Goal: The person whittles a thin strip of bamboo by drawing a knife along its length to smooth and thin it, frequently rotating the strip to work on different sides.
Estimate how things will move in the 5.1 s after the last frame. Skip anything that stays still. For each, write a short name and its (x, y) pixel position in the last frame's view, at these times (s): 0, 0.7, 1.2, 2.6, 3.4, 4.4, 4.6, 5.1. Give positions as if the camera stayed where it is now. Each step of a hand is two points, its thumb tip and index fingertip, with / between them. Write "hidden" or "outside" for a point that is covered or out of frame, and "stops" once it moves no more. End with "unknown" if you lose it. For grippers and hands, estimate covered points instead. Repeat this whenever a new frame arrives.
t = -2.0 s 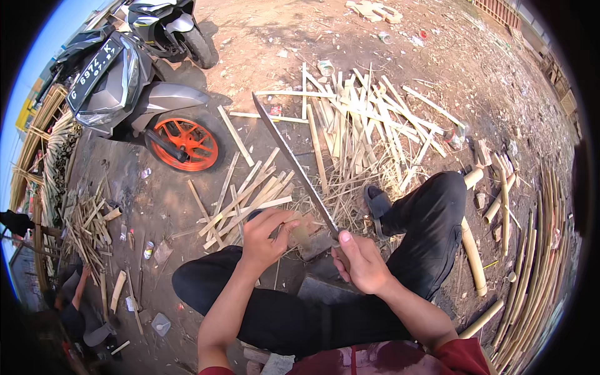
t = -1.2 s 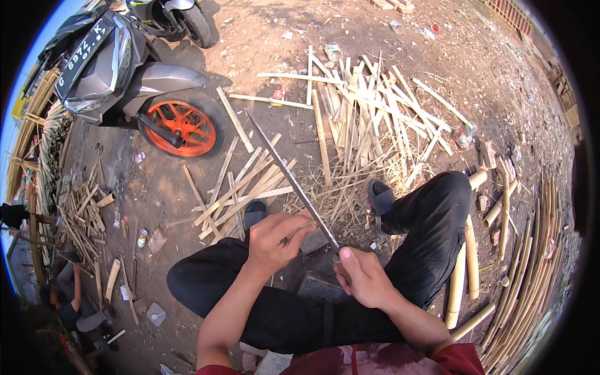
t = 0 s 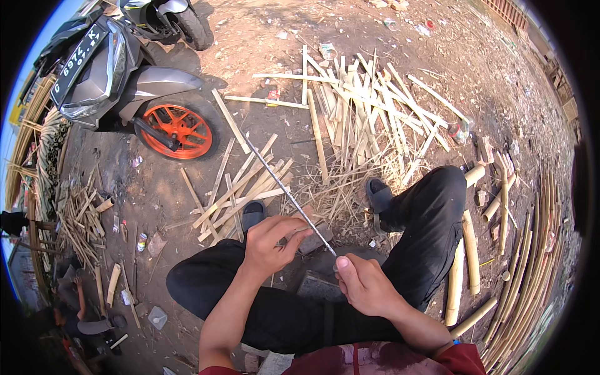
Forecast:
long knife with wooden handle: (296, 202) (319, 226) (319, 225) (301, 212) (288, 220) (289, 222) (291, 219) (289, 207)
flat bamboo strip: (306, 225) hidden hidden (299, 220) (266, 220) (260, 224) (262, 221) (285, 212)
narrow bamboo offcut: hidden hidden hidden hidden (279, 202) (271, 196) (274, 189) (291, 200)
left hand: (307, 233)/(301, 225) (351, 177)/(370, 139) (338, 181)/(352, 157) (289, 211)/(282, 209) (238, 207)/(235, 206) (229, 213)/(227, 211) (229, 210)/(226, 209) (263, 197)/(257, 194)
right hand: (339, 259)/(345, 278) (349, 258)/(352, 279) (338, 253)/(345, 271) (330, 251)/(333, 246) (312, 246)/(315, 241) (318, 241)/(316, 239) (316, 235)/(316, 230) (308, 240)/(307, 239)

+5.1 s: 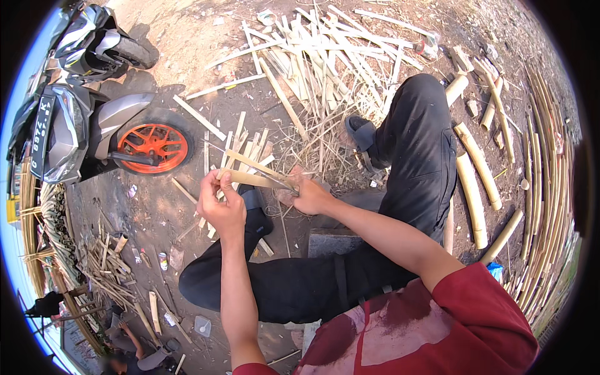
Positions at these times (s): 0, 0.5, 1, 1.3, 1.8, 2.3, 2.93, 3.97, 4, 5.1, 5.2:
long knife with wooden handle: (270, 175) (290, 178) (286, 187) (290, 189) (304, 193) (333, 196) (284, 173) (297, 180) (299, 181) (307, 185) (316, 186)
flat bamboo strip: (253, 180) (254, 174) (242, 179) (244, 173) (246, 186) (247, 180) (248, 172) (231, 182) (232, 181) (263, 177) (266, 172)
narrow bamboo offcut: (255, 166) (268, 158) (251, 162) (253, 156) (252, 166) (253, 162) (255, 157) (233, 158) (235, 158) (276, 156) (273, 153)
left hand: (226, 174)/(221, 173) (238, 176)/(231, 176) (221, 173)/(217, 171) (223, 167)/(217, 163) (242, 178)/(234, 171) (263, 174)/(255, 164) (242, 167)/(235, 157) (210, 178)/(203, 174) (213, 178)/(206, 174) (251, 171)/(245, 161) (255, 172)/(249, 163)
right hand: (299, 200)/(300, 199) (297, 193)/(307, 196) (298, 200)/(296, 203) (293, 198)/(291, 198) (303, 205)/(308, 208) (309, 193)/(316, 197) (293, 193)/(300, 197) (312, 190)/(331, 205) (311, 189)/(330, 201) (309, 192)/(329, 208) (314, 193)/(335, 206)

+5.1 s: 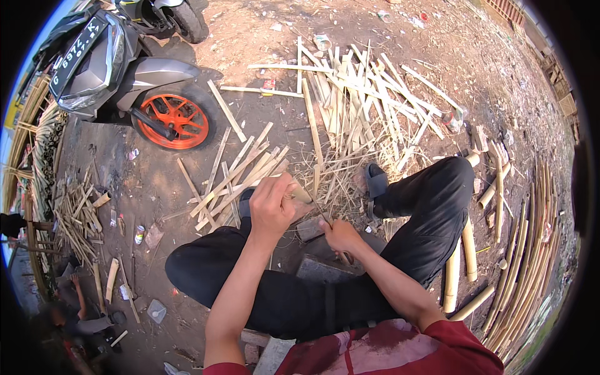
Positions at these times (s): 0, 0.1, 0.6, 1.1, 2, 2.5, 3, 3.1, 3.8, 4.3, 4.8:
long knife with wooden handle: (320, 212) (327, 215) (312, 206) (305, 185) (322, 198) (323, 207) (316, 209) (317, 205) (316, 207) (311, 206) (324, 209)
flat bamboo strip: (298, 192) (302, 188) (301, 198) (283, 171) (295, 176) (286, 164) (266, 174) (266, 172) (265, 174) (260, 167) (276, 166)
narrow bamboo offcut: (317, 178) (315, 174) (304, 169) (294, 164) (306, 157) (296, 150) (274, 161) (274, 158) (279, 159) (269, 148) (291, 152)
left hand: (288, 183)/(289, 172) (291, 185)/(291, 175) (291, 197)/(298, 184) (270, 166)/(267, 160) (283, 170)/(287, 159) (276, 155)/(275, 149) (253, 155)/(250, 151) (250, 157)/(247, 154) (258, 148)/(252, 148) (244, 141)/(244, 146) (253, 166)/(253, 170)
right hand: (320, 218)/(332, 238) (324, 221)/(337, 238) (311, 209)/(318, 222) (309, 201)/(320, 209) (319, 205)/(331, 219) (327, 224)/(335, 225) (319, 222)/(334, 233) (321, 218)/(334, 226) (328, 217)/(340, 221) (326, 213)/(338, 220) (326, 218)/(338, 225)

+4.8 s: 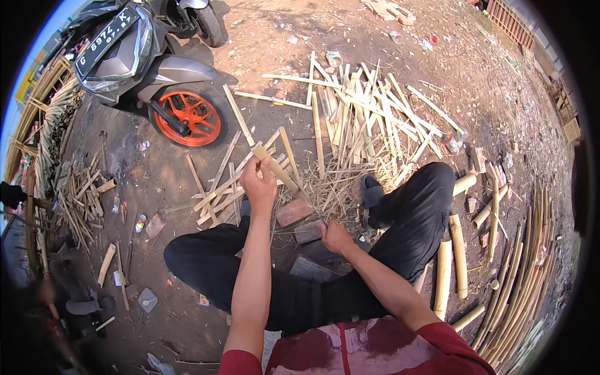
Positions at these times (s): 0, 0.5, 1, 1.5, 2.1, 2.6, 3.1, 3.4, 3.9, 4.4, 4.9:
long knife with wooden handle: (317, 214) (301, 216) (319, 220) (315, 196) (282, 165) (276, 162) (297, 199) (295, 200) (272, 194) (306, 218) (271, 208)
flat bamboo strip: (276, 169) (263, 160) (278, 178) (253, 161) (285, 190) (282, 199) (281, 189) (276, 192) (274, 194) (270, 197) (266, 203)
narrow bamboo offcut: (291, 157) (279, 155) (303, 150) hidden hidden hidden hidden hidden hidden hidden hidden
left hand: (256, 166)/(255, 171) (271, 162)/(268, 165) (273, 171)/(272, 172) (246, 156)/(245, 154) (275, 186)/(272, 182) (274, 190)/(271, 185) (266, 188)/(263, 181) (255, 191)/(250, 185) (250, 193)/(243, 192) (242, 199)/(236, 195) (235, 202)/(229, 198)
right hand: (318, 222)/(329, 231) (314, 231)/(322, 236) (333, 235)/(336, 231) (317, 217)/(324, 224) (302, 206)/(303, 219) (298, 206)/(295, 228) (307, 220)/(310, 236) (301, 218)/(305, 235) (292, 217)/(296, 233) (310, 225)/(316, 243) (295, 229)/(302, 240)

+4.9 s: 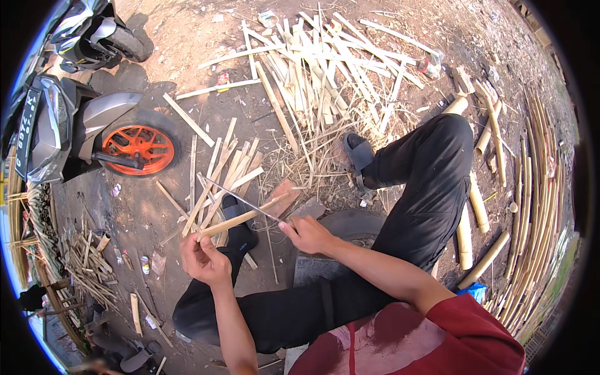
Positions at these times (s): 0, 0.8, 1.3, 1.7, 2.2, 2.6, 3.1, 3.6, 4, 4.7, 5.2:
long knife with wooden handle: (255, 208) (282, 205) (287, 213) (295, 215) (253, 216) (250, 202) (272, 174) (236, 186) (206, 194) (205, 197) (234, 210)
flat bamboo strip: (239, 218) (231, 218) (230, 220) (253, 220) (233, 226) (237, 220) (233, 214) (235, 214) (243, 213) (246, 212) (250, 208)
left hand: (204, 233)/(198, 229) (200, 229)/(194, 227) (198, 231)/(194, 226) (224, 228)/(218, 224) (206, 236)/(199, 229) (199, 240)/(192, 234) (206, 220)/(201, 214) (209, 222)/(201, 202) (215, 223)/(209, 213) (219, 225)/(217, 224) (215, 227)/(214, 224)
right hand: (288, 224)/(301, 230) (295, 215)/(306, 225) (293, 218)/(305, 229) (297, 221)/(310, 229) (286, 227)/(299, 237) (277, 215)/(288, 230) (297, 193)/(286, 208) (271, 217)/(282, 231) (253, 234)/(266, 241) (257, 238)/(269, 248) (274, 236)/(286, 243)

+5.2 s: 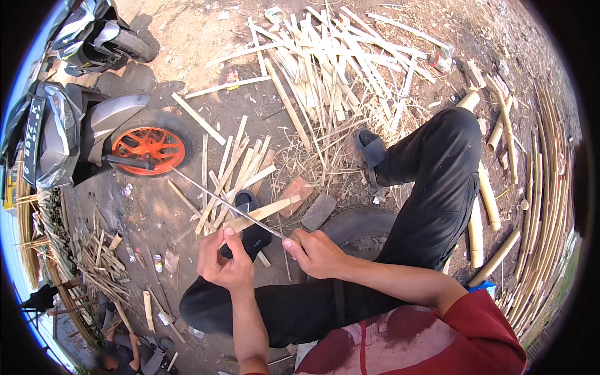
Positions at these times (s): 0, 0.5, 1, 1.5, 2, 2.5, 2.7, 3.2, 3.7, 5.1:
long knife with wooden handle: (244, 214) (259, 211) (220, 210) (243, 213) (242, 213) (246, 206) (271, 205) (280, 199) (303, 206) (276, 204)
left hand: (226, 232)/(225, 230) (227, 233)/(223, 233) (228, 236)/(225, 238) (205, 236)/(213, 237) (202, 225)/(212, 239) (211, 220)/(218, 236) (213, 221)/(219, 236) (216, 214)/(221, 228) (213, 209)/(217, 225) (210, 196)/(221, 216)
right hand: (284, 239)/(297, 245) (287, 229)/(299, 238) (271, 237)/(285, 242) (277, 231)/(290, 239) (273, 236)/(287, 241) (285, 228)/(299, 236) (293, 221)/(306, 230) (302, 216)/(313, 227) (311, 215)/(320, 225) (299, 220)/(309, 232)

